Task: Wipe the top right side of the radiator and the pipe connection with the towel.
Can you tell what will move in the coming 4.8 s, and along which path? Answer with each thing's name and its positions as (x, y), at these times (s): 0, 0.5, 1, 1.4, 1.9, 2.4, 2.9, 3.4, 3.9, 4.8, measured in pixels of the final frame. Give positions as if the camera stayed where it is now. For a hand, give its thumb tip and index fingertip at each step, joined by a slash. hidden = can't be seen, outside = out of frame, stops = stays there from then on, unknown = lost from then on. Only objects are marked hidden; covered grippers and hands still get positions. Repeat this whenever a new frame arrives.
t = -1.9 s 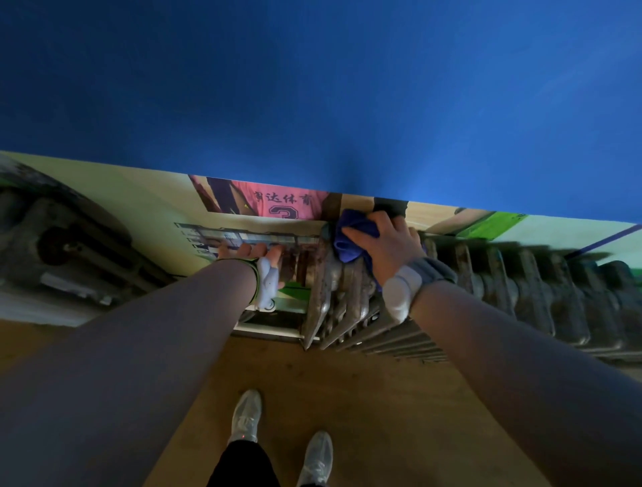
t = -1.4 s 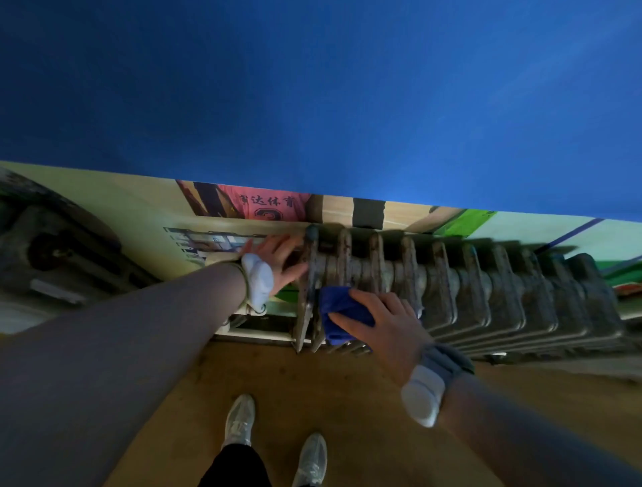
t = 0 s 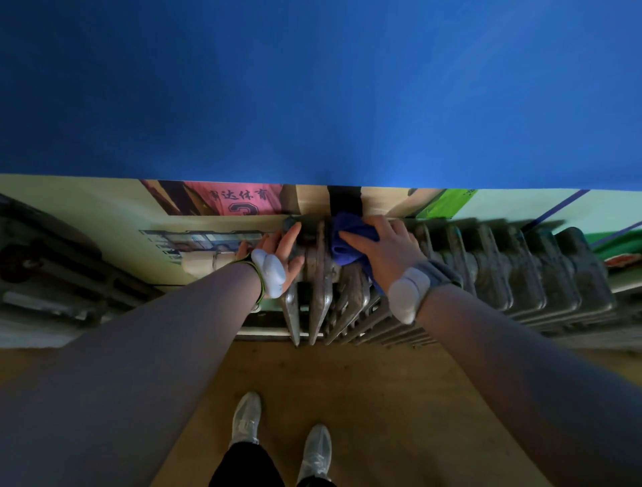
blue towel: (351, 239) (353, 234) (357, 281) (356, 228) (388, 307) (380, 230) (397, 252) (414, 299) (412, 230) (427, 241)
right hand: (357, 256)/(341, 228) (366, 246)/(348, 216) (372, 303)/(352, 259) (371, 241)/(350, 210) (411, 330)/(378, 300) (387, 235)/(369, 212) (410, 262)/(385, 235) (451, 325)/(414, 295) (420, 236)/(403, 214) (438, 255)/(415, 227)

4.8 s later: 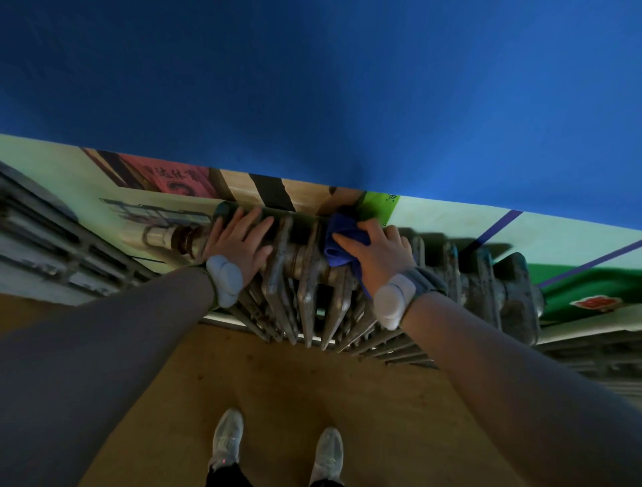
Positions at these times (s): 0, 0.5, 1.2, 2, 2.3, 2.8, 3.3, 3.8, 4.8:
blue towel: (344, 241) (350, 298) (363, 298) (384, 298) (387, 236) (393, 301) (408, 255) (420, 278) (441, 248)
left hand: (271, 246)/(270, 215) (324, 255)/(330, 227) (325, 259)/(329, 234) (325, 257)/(328, 231) (324, 259)/(328, 231) (323, 257)/(328, 231) (354, 255)/(356, 224) (386, 277)/(391, 241) (391, 280)/(390, 241)
right hand: (353, 256)/(333, 225) (376, 331)/(345, 288) (391, 349)/(362, 300) (405, 338)/(378, 287) (398, 246)/(377, 217) (411, 339)/(387, 290) (416, 269)/(400, 237) (429, 297)/(410, 257) (451, 263)/(436, 230)

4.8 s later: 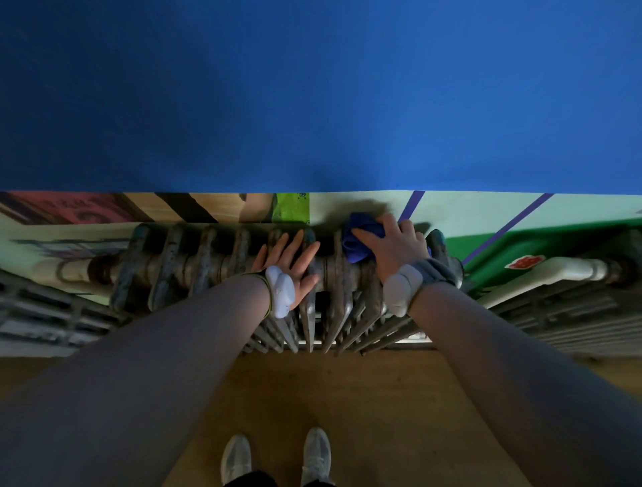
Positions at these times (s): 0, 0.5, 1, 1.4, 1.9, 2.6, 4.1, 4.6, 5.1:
blue towel: (361, 237) (375, 271) (378, 285) (378, 236) (390, 297) (401, 275) (442, 260) (454, 281) (444, 240)
left hand: (313, 277)/(314, 238) (319, 274)/(317, 239) (316, 272)/(315, 240) (316, 271)/(318, 238) (314, 272)/(314, 240) (325, 271)/(313, 237) (391, 288)/(374, 243) stops
right hand: (372, 250)/(354, 220) (387, 299)/(370, 257) (386, 314)/(379, 267) (391, 255)/(380, 217) (400, 340)/(391, 290) (412, 296)/(395, 259) (450, 276)/(437, 245) (458, 311)/(452, 274) (457, 247)/(444, 224)

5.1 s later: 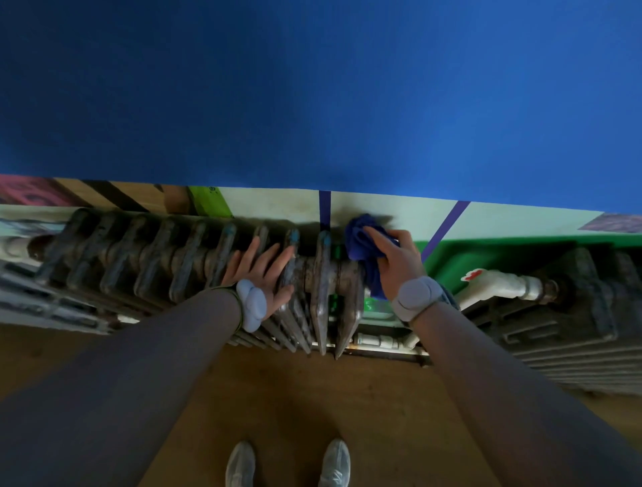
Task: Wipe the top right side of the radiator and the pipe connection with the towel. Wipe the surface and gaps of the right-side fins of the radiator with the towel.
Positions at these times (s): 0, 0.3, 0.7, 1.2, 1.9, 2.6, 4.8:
blue towel: (366, 243) (372, 314) (362, 242) (360, 298) (353, 319) (334, 328) (366, 301)
left hand: (289, 287)/(282, 240) (289, 285)/(282, 241) (291, 282)/(285, 238) (293, 286)/(288, 244) (262, 347)/(250, 310) (263, 312)/(264, 305) (268, 308)/(247, 300)
right hand: (378, 252)/(367, 227) (378, 333)/(371, 298) (375, 253)/(362, 224) (366, 314)/(362, 282) (359, 330)/(364, 301) (340, 334)/(322, 333) (371, 309)/(384, 292)

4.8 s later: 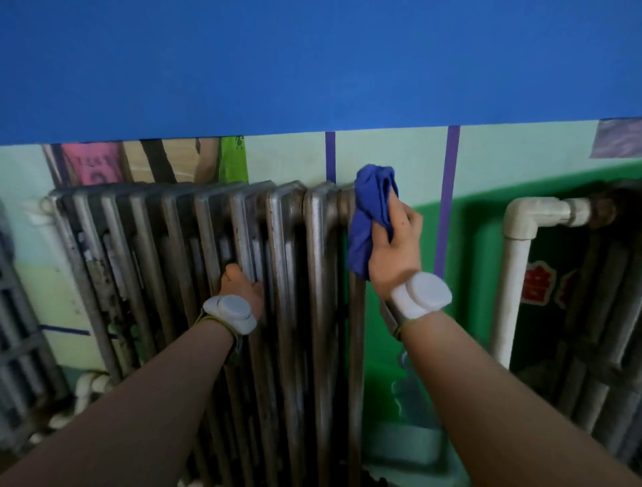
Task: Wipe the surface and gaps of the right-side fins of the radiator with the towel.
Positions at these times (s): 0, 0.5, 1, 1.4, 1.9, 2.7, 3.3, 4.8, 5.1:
blue towel: (371, 210) (375, 222) (371, 320) (399, 191) (407, 188) (384, 247) (379, 271) (375, 262) (373, 315)
left hand: (257, 279)/(235, 272) (254, 284)/(233, 268) (253, 280)/(225, 278) (294, 233)/(256, 219) (284, 246)/(267, 244) (284, 247)/(261, 247) (286, 248)/(260, 245) stops
right hand: (379, 224)/(390, 189) (380, 232)/(394, 194) (375, 319)/(366, 291) (408, 189)/(400, 156) (419, 194)/(427, 165) (390, 244)/(395, 224) (387, 272)/(393, 247) (383, 270)/(390, 242) (371, 327)/(375, 295)

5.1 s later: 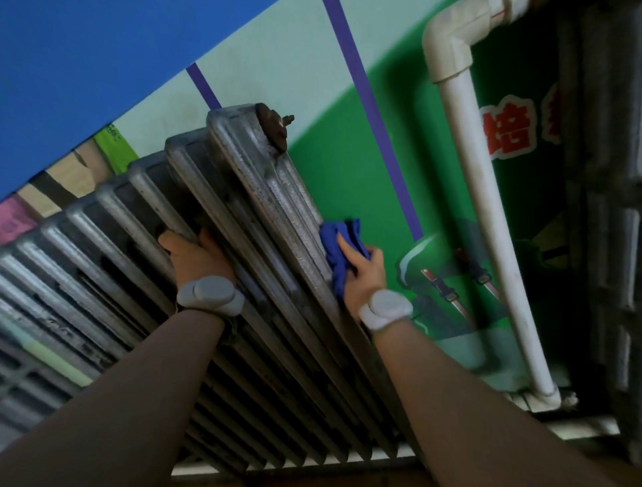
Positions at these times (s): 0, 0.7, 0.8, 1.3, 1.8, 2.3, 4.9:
blue towel: (342, 251) (352, 267) (361, 285) (333, 265) (337, 268) (375, 326) (409, 388)
left hand: (198, 227)/(171, 233) (199, 226)/(170, 231) (200, 228)/(170, 236) (264, 312)/(239, 317) (266, 315)/(240, 319) (268, 312)/(242, 320) (302, 359)/(277, 362)
right hand: (346, 264)/(335, 229) (359, 282)/(356, 250) (371, 302)/(358, 271) (340, 287)/(329, 247) (348, 285)/(338, 246) (388, 337)/(389, 305) (414, 389)/(408, 362)

